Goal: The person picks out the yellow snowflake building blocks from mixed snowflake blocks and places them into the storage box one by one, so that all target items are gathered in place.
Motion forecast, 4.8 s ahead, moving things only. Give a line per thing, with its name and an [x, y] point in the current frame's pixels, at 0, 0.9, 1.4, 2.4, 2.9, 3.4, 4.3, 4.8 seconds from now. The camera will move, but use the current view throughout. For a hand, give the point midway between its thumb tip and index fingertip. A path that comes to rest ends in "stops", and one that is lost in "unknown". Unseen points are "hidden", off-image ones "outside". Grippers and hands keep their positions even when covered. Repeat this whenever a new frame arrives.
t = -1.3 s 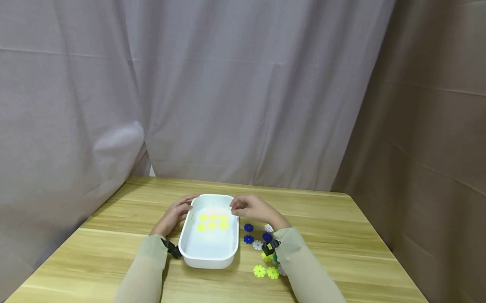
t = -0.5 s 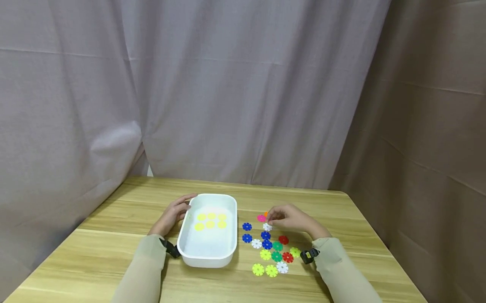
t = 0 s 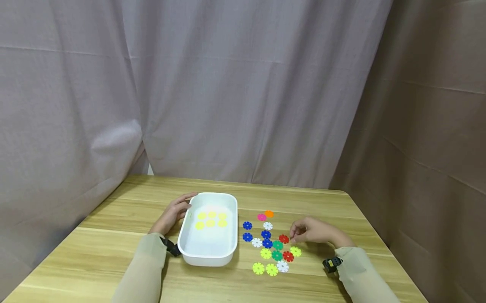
yellow snowflake block: [295, 252] [295, 249] [294, 242] [288, 235] [279, 231] [245, 221] [199, 230] [198, 233]
right hand: [299, 238] [303, 247] [302, 242] [296, 232] [286, 228] [253, 218] [210, 226] [209, 224]

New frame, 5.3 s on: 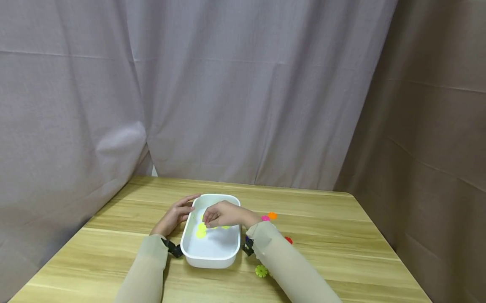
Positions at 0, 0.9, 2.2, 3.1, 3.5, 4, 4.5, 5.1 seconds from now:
yellow snowflake block: [261, 271] [261, 271] [261, 271] [261, 268] [261, 265] [260, 261] [259, 258] [253, 240]
right hand: [214, 224] [228, 222] [266, 266] [268, 269] [268, 267] [266, 260] [265, 256] [259, 237]

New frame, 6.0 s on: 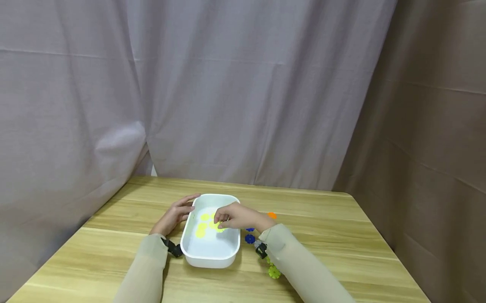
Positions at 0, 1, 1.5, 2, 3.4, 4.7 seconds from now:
right hand: [227, 225] [222, 226] [221, 225] [222, 222] [264, 220] [278, 261]

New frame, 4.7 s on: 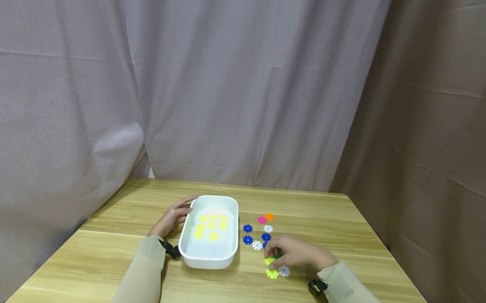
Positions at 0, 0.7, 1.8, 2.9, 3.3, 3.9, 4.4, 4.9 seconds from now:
yellow snowflake block: [273, 273] [273, 274] [268, 269] [267, 258] [263, 249] [244, 234] [235, 227] [226, 231]
right hand: [276, 262] [275, 263] [275, 270] [272, 256] [269, 246] [251, 230] [241, 224] [231, 228]

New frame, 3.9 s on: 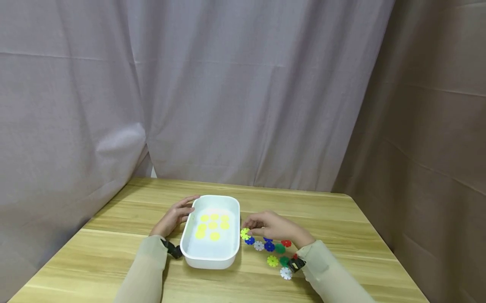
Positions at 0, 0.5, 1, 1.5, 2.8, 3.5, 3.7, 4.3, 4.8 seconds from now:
yellow snowflake block: [245, 234] [236, 227] [227, 231] [229, 235] stops
right hand: [253, 230] [243, 224] [233, 228] [235, 231] [229, 224] [232, 224] [235, 224] [251, 230] [278, 245]

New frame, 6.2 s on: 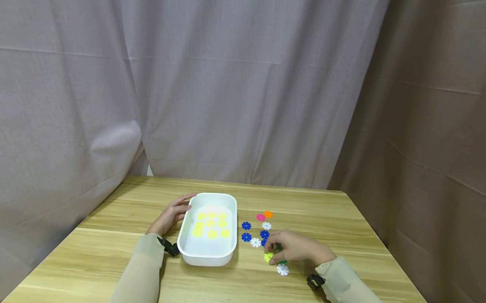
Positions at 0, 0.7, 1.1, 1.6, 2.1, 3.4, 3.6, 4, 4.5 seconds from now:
yellow snowflake block: [269, 257] [268, 255] [270, 257] [269, 256] [269, 249] [233, 224] [220, 228] [200, 239] [195, 243]
right hand: [276, 258] [275, 256] [277, 255] [277, 255] [275, 247] [241, 222] [228, 226] [209, 235] [205, 239]

